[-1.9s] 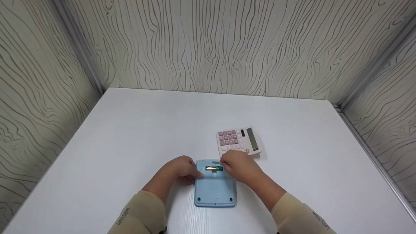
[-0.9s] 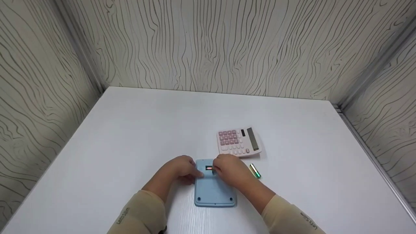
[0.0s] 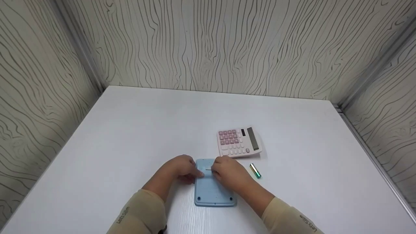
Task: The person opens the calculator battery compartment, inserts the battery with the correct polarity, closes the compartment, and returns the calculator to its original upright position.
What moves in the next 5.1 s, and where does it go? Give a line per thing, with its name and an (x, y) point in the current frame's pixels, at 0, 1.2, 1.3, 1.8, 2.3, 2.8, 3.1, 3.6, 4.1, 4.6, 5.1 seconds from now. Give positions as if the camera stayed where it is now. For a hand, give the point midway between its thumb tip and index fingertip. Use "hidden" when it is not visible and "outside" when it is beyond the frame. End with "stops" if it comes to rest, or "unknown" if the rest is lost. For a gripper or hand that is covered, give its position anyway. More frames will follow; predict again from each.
blue calculator: (215, 183) (215, 183) (215, 183) (215, 183) (215, 183) (214, 183) (213, 177) (213, 162) (213, 158) stops
blue battery cover: (211, 167) (214, 168) (214, 168) (214, 168) (214, 168) (214, 168) (213, 163) (211, 148) (207, 149) hidden hidden
left hand: (205, 179) (205, 178) (205, 178) (205, 178) (205, 179) (204, 178) (203, 173) (206, 155) (210, 146) (211, 145) (215, 143)
right hand: (217, 177) (225, 175) (227, 174) (234, 175) (233, 178) (233, 177) (233, 172) (231, 155) (224, 150) (213, 154) (224, 144)

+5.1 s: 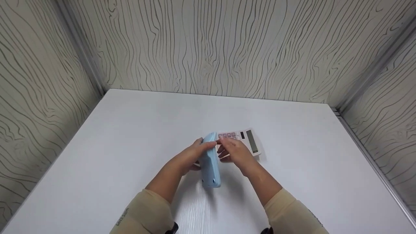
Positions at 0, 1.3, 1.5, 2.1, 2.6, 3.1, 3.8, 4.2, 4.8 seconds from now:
blue calculator: (210, 161) (215, 149) (215, 148) (212, 152) (209, 151) (196, 142) (187, 142) (188, 144) (187, 146)
left hand: (215, 145) (211, 136) (209, 137) (200, 141) (197, 142) (183, 137) (175, 140) (176, 142) (176, 146)
right hand: (223, 146) (225, 154) (229, 153) (234, 154) (230, 151) (222, 152) (213, 156) stops

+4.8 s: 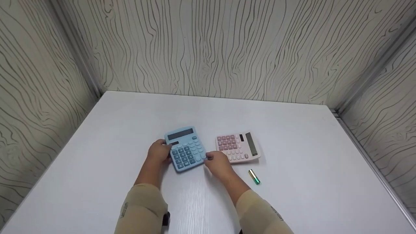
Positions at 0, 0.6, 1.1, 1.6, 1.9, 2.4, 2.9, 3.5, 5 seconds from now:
left hand: (174, 149) (172, 150) (170, 147) (174, 140) (186, 134) (214, 140) (225, 149) (226, 150) (232, 149)
right hand: (210, 162) (210, 161) (209, 161) (219, 151) (232, 145) (254, 141) (264, 147) (262, 153) (251, 145)

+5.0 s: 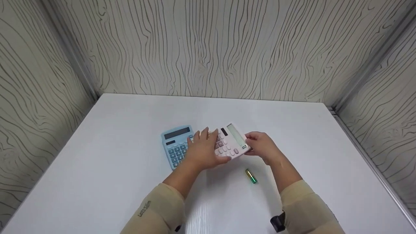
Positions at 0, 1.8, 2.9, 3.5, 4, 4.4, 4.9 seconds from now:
pink calculator: (227, 144) hidden (226, 150) (225, 160) (223, 171) (222, 178) (222, 184)
pink battery cover: hidden hidden (228, 138) (227, 147) (223, 158) (222, 164) (222, 170)
right hand: (248, 144) (234, 145) (241, 143) (241, 150) (238, 161) (236, 168) (236, 173)

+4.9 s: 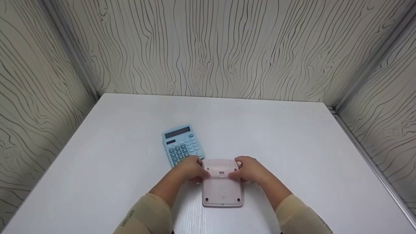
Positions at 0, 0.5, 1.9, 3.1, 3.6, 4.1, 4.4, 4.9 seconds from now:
pink battery cover: (222, 169) (220, 169) (216, 169) (217, 165) (218, 163) (237, 152) (246, 153) (249, 157)
right hand: (236, 172) (235, 174) (223, 175) (224, 176) (227, 172) (246, 160) (255, 161) (257, 165)

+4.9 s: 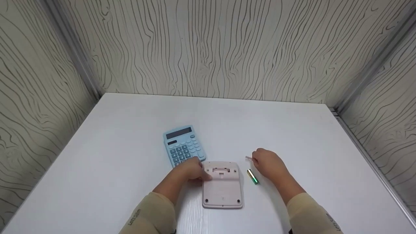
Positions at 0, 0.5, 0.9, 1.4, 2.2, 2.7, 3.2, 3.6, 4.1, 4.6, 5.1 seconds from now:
green and gold battery: (253, 176) (253, 176) (253, 176) (253, 176) (251, 175) (250, 174) (250, 168) (242, 161) (228, 161) (220, 164) (218, 167)
right hand: (258, 166) (257, 170) (259, 171) (257, 168) (255, 182) (255, 181) (254, 175) (245, 168) (230, 167) (223, 171) (221, 173)

